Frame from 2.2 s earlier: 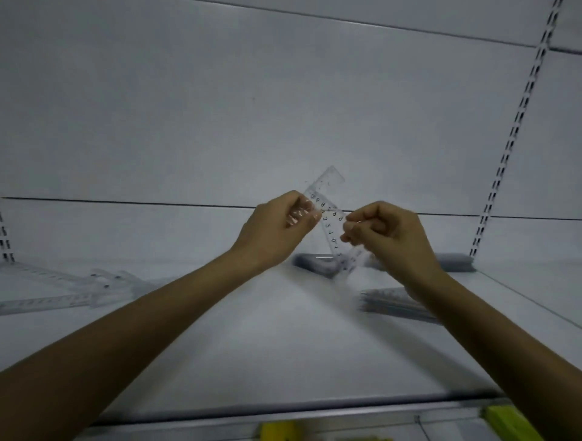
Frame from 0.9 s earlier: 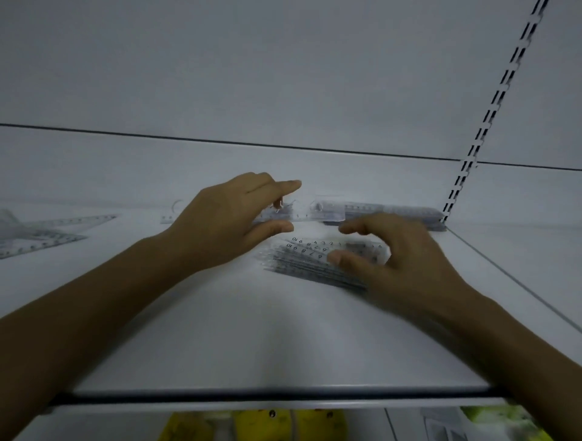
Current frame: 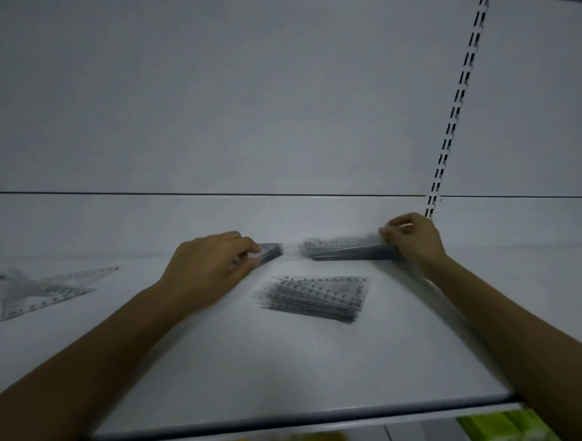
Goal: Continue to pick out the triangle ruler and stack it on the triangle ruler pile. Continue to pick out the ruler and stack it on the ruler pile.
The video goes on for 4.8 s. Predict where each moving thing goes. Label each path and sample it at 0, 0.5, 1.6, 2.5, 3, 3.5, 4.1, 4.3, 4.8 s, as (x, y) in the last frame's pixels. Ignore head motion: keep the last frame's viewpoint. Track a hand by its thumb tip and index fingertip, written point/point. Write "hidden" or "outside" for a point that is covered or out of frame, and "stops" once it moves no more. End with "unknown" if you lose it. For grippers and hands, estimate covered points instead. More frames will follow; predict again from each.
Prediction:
clear long triangle ruler: (36, 298) (36, 298) (36, 298) (26, 294) (20, 292) outside outside outside outside
left hand: (257, 256)/(258, 249) (272, 264)/(271, 262) (243, 244)/(247, 248) outside outside outside outside outside outside
right hand: (381, 227)/(391, 224) (389, 235)/(401, 235) (386, 206)/(386, 199) outside/(70, 272) outside/(20, 277) (10, 237)/outside outside outside outside

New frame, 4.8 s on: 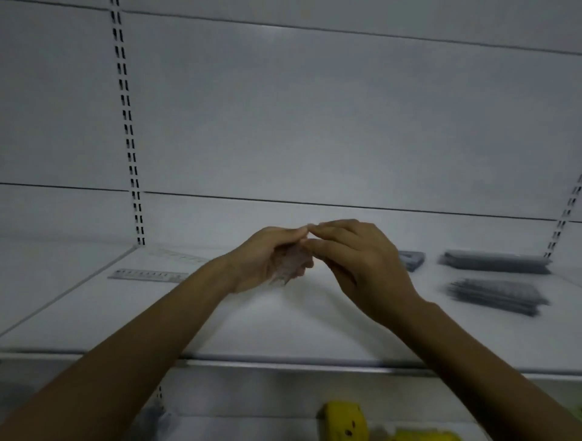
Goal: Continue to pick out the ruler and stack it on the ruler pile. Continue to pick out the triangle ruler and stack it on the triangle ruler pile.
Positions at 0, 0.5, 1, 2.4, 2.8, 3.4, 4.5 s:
clear long triangle ruler: (293, 260) (501, 282) (513, 288) (493, 287) hidden hidden hidden
clear small triangle ruler: (287, 267) (483, 301) (422, 263) (409, 235) (408, 255) hidden hidden
clear triangle ruler: (271, 274) (271, 274) (271, 274) (271, 274) (271, 274) hidden (288, 258)
clear straight ruler: (159, 276) (159, 276) (159, 276) (159, 276) (159, 276) (159, 276) (187, 285)
left hand: (308, 228)/(315, 252) (510, 249)/(510, 288) (422, 246)/(438, 229) (400, 241)/(381, 230) (379, 240)/(367, 243) (350, 246)/(340, 236) (231, 283)/(214, 273)
right hand: (321, 249)/(306, 238) (519, 304)/(511, 289) (519, 294)/(514, 275) (428, 219)/(421, 226) (407, 253)/(430, 251) (360, 252)/(365, 244) (295, 229)/(296, 246)

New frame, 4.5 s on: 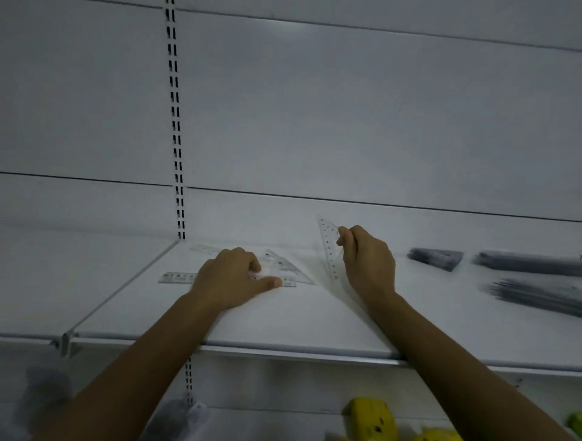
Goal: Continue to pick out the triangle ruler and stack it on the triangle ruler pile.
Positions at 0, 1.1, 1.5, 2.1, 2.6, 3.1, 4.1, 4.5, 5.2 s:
clear triangle ruler: (335, 255) (334, 251) (362, 221) (523, 234) (495, 201) (441, 252) hidden hidden hidden
clear straight ruler: (227, 279) (250, 318) (295, 258) (445, 237) (359, 239) (361, 250) (517, 245) (500, 257) hidden
left hand: (283, 277)/(262, 268) (278, 347)/(284, 341) (353, 250)/(354, 241) (528, 196)/(517, 223) (435, 222)/(414, 235) (427, 240)/(406, 237) (488, 255)/(480, 243) (537, 261)/(507, 256) (441, 267)/(424, 256)
right hand: (345, 226)/(343, 243) (349, 229)/(339, 250) (368, 235)/(358, 235) (519, 244)/(517, 227) (511, 197)/(507, 197) (451, 252)/(469, 263) outside/(571, 240) (568, 263)/(559, 261) (454, 231)/(440, 229)

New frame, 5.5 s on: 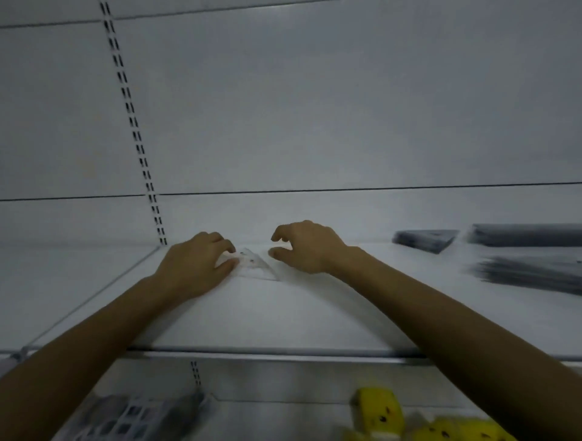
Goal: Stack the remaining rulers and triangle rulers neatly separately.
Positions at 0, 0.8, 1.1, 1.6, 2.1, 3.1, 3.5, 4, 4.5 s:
clear stencil ruler: (208, 257) (224, 262) (233, 305) (228, 324) (255, 331) (366, 247) (397, 239) (465, 199) (514, 228)
clear small triangle ruler: (255, 264) (298, 246) (284, 269) (312, 332) (330, 303) (426, 229) (420, 235) stops
left hand: (242, 256)/(236, 245) (228, 270)/(219, 276) (178, 365)/(224, 296) (168, 381)/(201, 331) (214, 367)/(227, 340) (401, 243)/(390, 244) (407, 245)/(392, 249) (441, 244)/(429, 211) (445, 264)/(421, 254)
right hand: (268, 247)/(272, 234) (293, 254)/(301, 239) (261, 270)/(300, 278) (308, 367)/(309, 331) (334, 298)/(321, 293) (461, 217)/(463, 220) (453, 233)/(436, 227) (531, 196)/(528, 202) (570, 232)/(558, 235)

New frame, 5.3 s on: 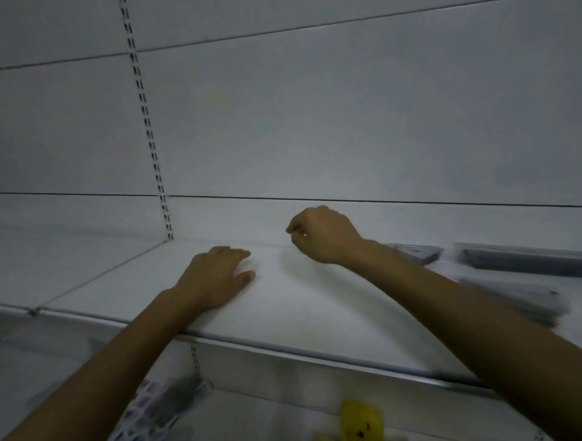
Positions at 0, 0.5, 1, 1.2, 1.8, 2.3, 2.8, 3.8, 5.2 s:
clear small triangle ruler: (227, 272) (226, 276) (329, 313) (398, 285) (441, 222) (410, 251) (407, 252) (412, 249) (412, 249)
stack of long triangle rulers: (518, 300) (518, 300) (518, 300) (518, 300) (518, 300) (518, 300) (518, 300) (518, 300) (498, 298)
left hand: (255, 269)/(247, 249) (239, 289)/(240, 297) (327, 323)/(325, 312) (395, 261)/(395, 261) (431, 231)/(417, 211) (394, 254)/(393, 240) (394, 264)/(399, 251) (496, 322)/(472, 252) (500, 312)/(489, 274)
right hand: (294, 229)/(288, 228) (234, 288)/(241, 292) (336, 293)/(315, 275) (416, 273)/(409, 234) (469, 212)/(455, 204) (438, 243)/(426, 245) (430, 260)/(426, 265) (547, 270)/(535, 262) (579, 277)/(560, 316)

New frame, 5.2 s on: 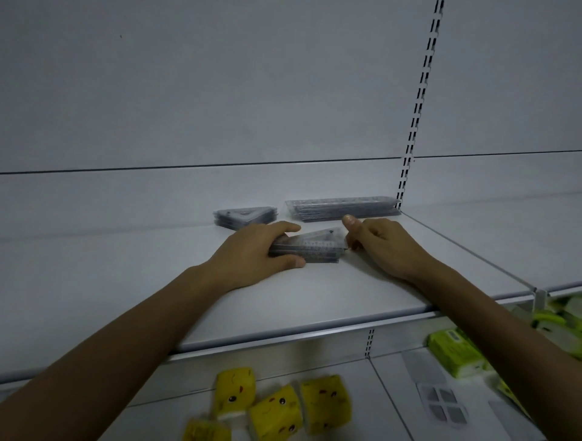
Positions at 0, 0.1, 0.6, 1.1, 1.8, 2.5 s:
stack of long triangle rulers: (311, 246) (307, 247) (294, 245) (298, 244) (299, 246) (306, 246)
left hand: (304, 259)/(301, 226) (299, 250)/(296, 223) (269, 198)/(297, 230) (277, 194)/(302, 234) (292, 258)/(292, 232) (295, 248)/(297, 238)
right hand: (349, 217)/(348, 252) (357, 210)/(349, 249) (265, 266)/(286, 277) (266, 265)/(265, 270) (321, 217)/(319, 227) (349, 210)/(347, 249)

